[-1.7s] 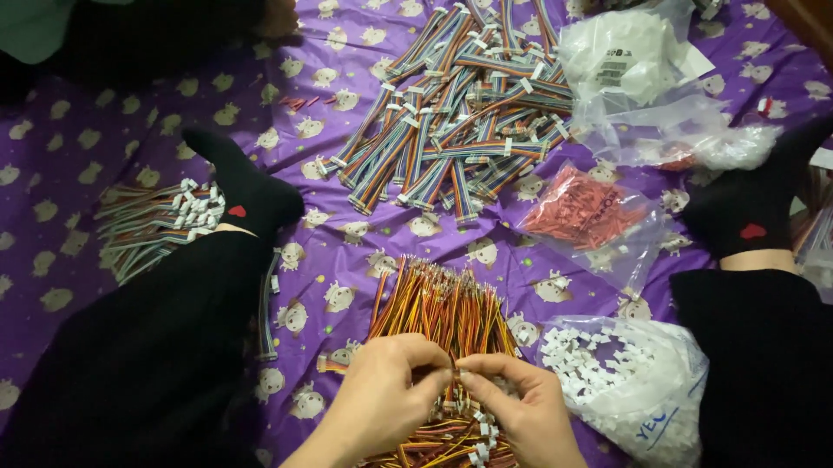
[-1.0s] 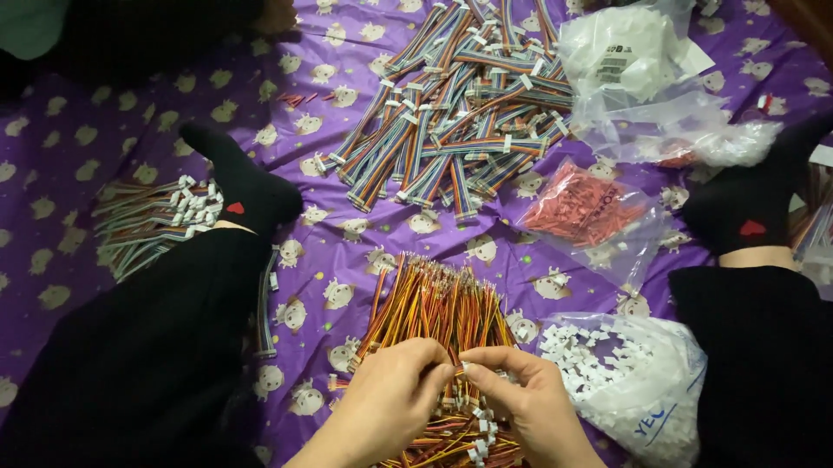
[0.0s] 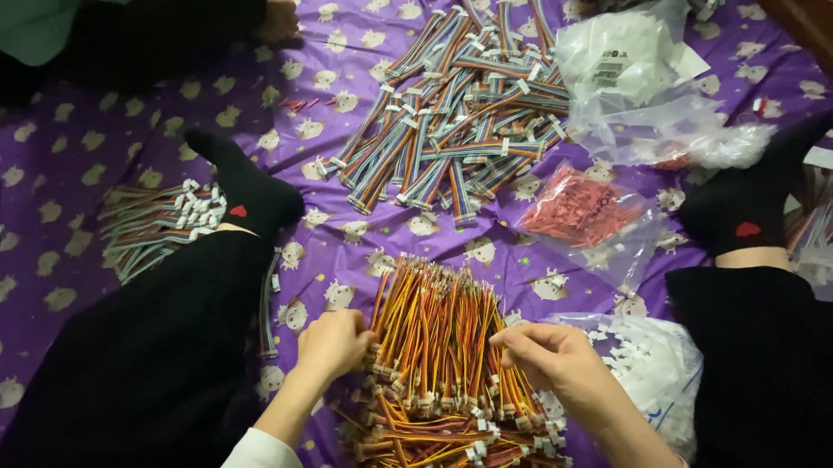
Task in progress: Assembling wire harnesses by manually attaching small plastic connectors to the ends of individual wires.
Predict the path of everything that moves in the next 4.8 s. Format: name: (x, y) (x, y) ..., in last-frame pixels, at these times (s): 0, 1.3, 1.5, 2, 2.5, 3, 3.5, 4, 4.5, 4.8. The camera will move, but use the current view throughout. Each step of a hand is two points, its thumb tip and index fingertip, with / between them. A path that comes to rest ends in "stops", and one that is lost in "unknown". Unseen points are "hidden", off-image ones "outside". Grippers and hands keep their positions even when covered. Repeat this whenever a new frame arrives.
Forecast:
red-yellow wire harness: (372, 341) (456, 310) (451, 307) (436, 384) (435, 381) (424, 392) (420, 408) (407, 411) stops
small white connector: hidden hidden hidden hidden hidden (477, 358) (469, 377) stops
left hand: (371, 335)/(362, 337) (444, 345)/(450, 345) (451, 353)/(463, 356) (460, 368)/(472, 376) (458, 361)/(465, 369) (453, 371)/(460, 380) (461, 393)/(468, 402) (448, 398)/(448, 409) (444, 398)/(444, 408) (441, 388)/(444, 400)
right hand: (509, 338)/(494, 344) (449, 377)/(435, 377) (446, 383)/(436, 385) (489, 351)/(466, 355) (500, 340)/(470, 329) (489, 358)/(474, 347) (476, 369)/(468, 368) (477, 386)/(463, 374) stops

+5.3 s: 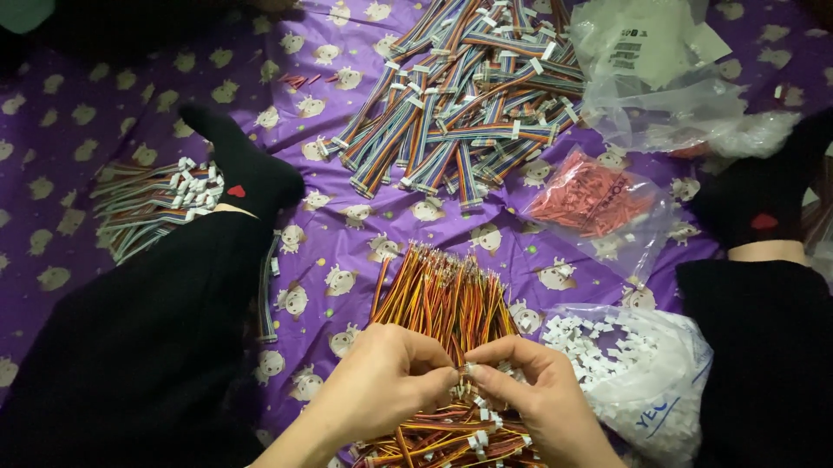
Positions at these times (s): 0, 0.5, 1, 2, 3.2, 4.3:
red-yellow wire harness: (404, 396) (407, 390) (386, 373) (400, 339) hidden hidden
red-yellow wire harness: hidden hidden hidden hidden (367, 288) (425, 382)
small white connector: (469, 369) (469, 364) (467, 361) (477, 348) hidden hidden
left hand: (447, 380)/(446, 397) (443, 368)/(445, 386) (444, 365)/(442, 372) (467, 356)/(465, 342) (367, 279)/(362, 282) (457, 340)/(471, 343)
right hand: (476, 378)/(470, 366) (477, 375)/(471, 359) (472, 374)/(467, 358) (486, 357)/(478, 343) (473, 358)/(475, 381) (490, 345)/(462, 346)

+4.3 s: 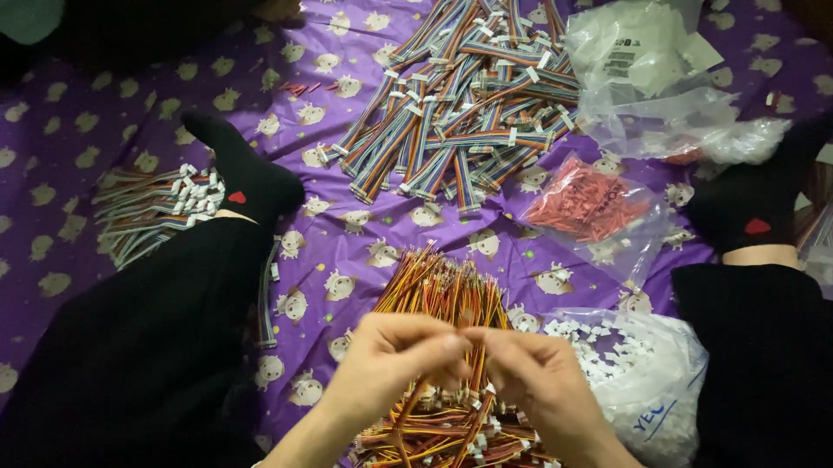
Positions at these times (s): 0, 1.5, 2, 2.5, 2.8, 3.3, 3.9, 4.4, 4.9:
red-yellow wire harness: (423, 383) (419, 395) (423, 404) (416, 399) (417, 398) (412, 399) (409, 398) stops
left hand: (454, 342)/(468, 344) (459, 369)/(461, 381) (469, 379)/(471, 394) (454, 381)/(455, 397) (454, 381)/(456, 396) (448, 385)/(451, 402) (442, 384)/(448, 397) (445, 392)/(445, 401) (450, 382)/(454, 396)
right hand: (488, 346)/(460, 348) (478, 370)/(457, 358) (480, 370)/(458, 348) (492, 372)/(478, 358) (494, 371)/(477, 355) (490, 371)/(475, 357) (485, 381)/(475, 365) (484, 379)/(476, 366) (477, 382)/(468, 370)

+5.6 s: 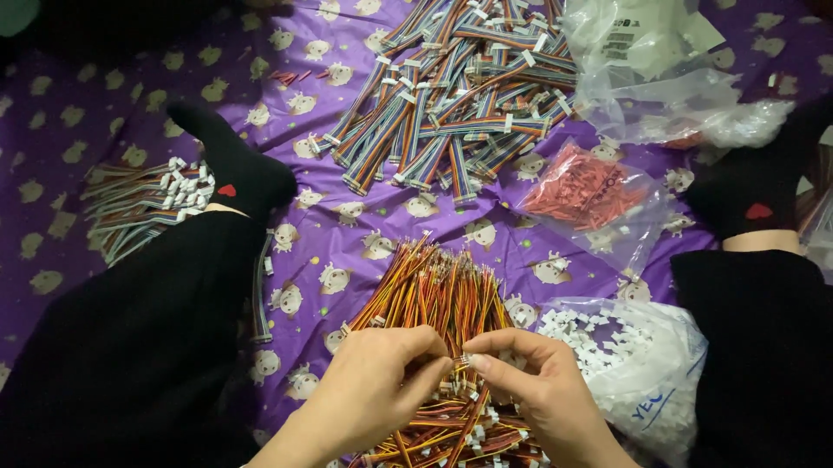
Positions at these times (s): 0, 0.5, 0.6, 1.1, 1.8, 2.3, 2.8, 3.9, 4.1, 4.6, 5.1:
red-yellow wire harness: (404, 381) (404, 373) (406, 368) (403, 371) (411, 360) (396, 367) (400, 372) hidden hidden hidden hidden
red-yellow wire harness: hidden hidden hidden hidden hidden hidden hidden (443, 297) (430, 308) (437, 381) (426, 374)
small white connector: (466, 359) (466, 356) (468, 355) (466, 357) (483, 341) (479, 353) (474, 356) hidden hidden hidden hidden
left hand: (439, 371)/(436, 376) (447, 368)/(451, 376) (441, 364)/(447, 372) (444, 363)/(448, 369) (461, 357)/(464, 349) (466, 373)/(473, 349) (456, 358)/(457, 354) (448, 330)/(459, 330) (426, 308)/(438, 302) (472, 361)/(484, 368) (454, 349)/(465, 357)
right hand: (481, 367)/(468, 356) (474, 371)/(468, 355) (478, 366)/(472, 349) (476, 365)/(468, 349) (494, 347)/(484, 334) (491, 354)/(480, 344) (487, 357)/(477, 349) (449, 370)/(441, 379) (432, 399)/(422, 408) (490, 342)/(471, 344) (495, 348)/(471, 317)

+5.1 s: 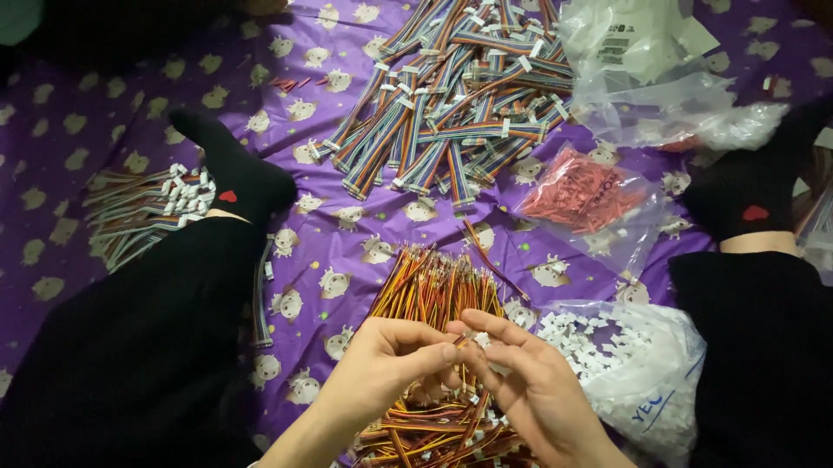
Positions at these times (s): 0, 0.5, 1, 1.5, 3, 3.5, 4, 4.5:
red-yellow wire harness: (427, 376) (417, 387) (413, 391) (410, 400) (396, 391) (391, 384) (371, 370) (380, 357)
small white connector: (482, 339) (481, 351) (467, 362) (471, 368) (459, 364) (454, 369) (453, 359) (455, 354)
left hand: (454, 350)/(464, 358) (445, 368)/(452, 379) (443, 371)/(448, 383) (440, 385)/(443, 397) (430, 381)/(432, 393) (434, 380)/(433, 390) (431, 364)/(432, 374) (435, 359)/(434, 370)
right hand: (495, 350)/(471, 319) (491, 348)/(472, 339) (473, 366)/(457, 357) (482, 371)/(470, 355) (471, 375)/(463, 363) (463, 378)/(455, 368) (464, 371)/(455, 357) (464, 367)/(455, 354)

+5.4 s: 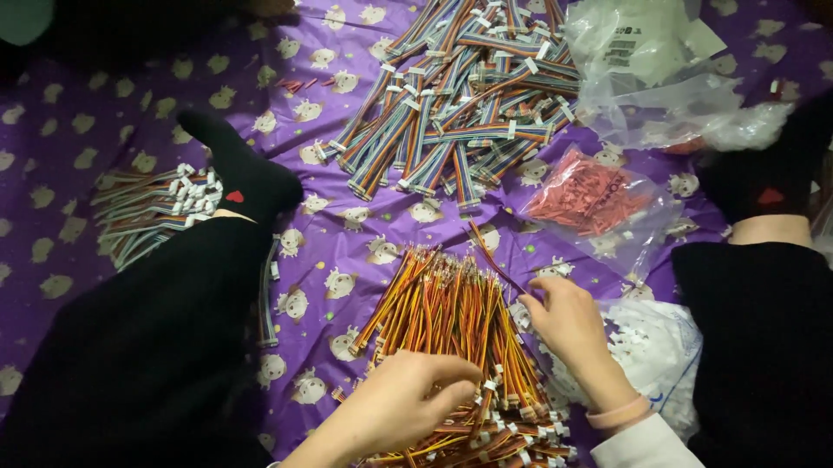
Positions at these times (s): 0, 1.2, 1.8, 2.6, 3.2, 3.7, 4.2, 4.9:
red-yellow wire harness: (496, 265) (447, 294) (393, 345) (433, 372) (421, 370) (420, 368) (411, 376) (400, 398)
small white connector: hidden hidden hidden hidden hidden hidden (476, 337) (462, 361)
left hand: (465, 397)/(475, 385) (438, 327)/(456, 324) (370, 277)/(397, 268) (455, 355)/(461, 365) (448, 351)/(458, 359) (446, 352)/(456, 359) (444, 362)/(450, 371) (438, 382)/(434, 394)
right hand: (528, 299)/(534, 288) (450, 381)/(438, 402) (427, 421)/(413, 426) (479, 333)/(462, 334) (488, 342)/(461, 318) (489, 340)/(457, 327) (488, 328)/(470, 331) (476, 364)/(459, 351)

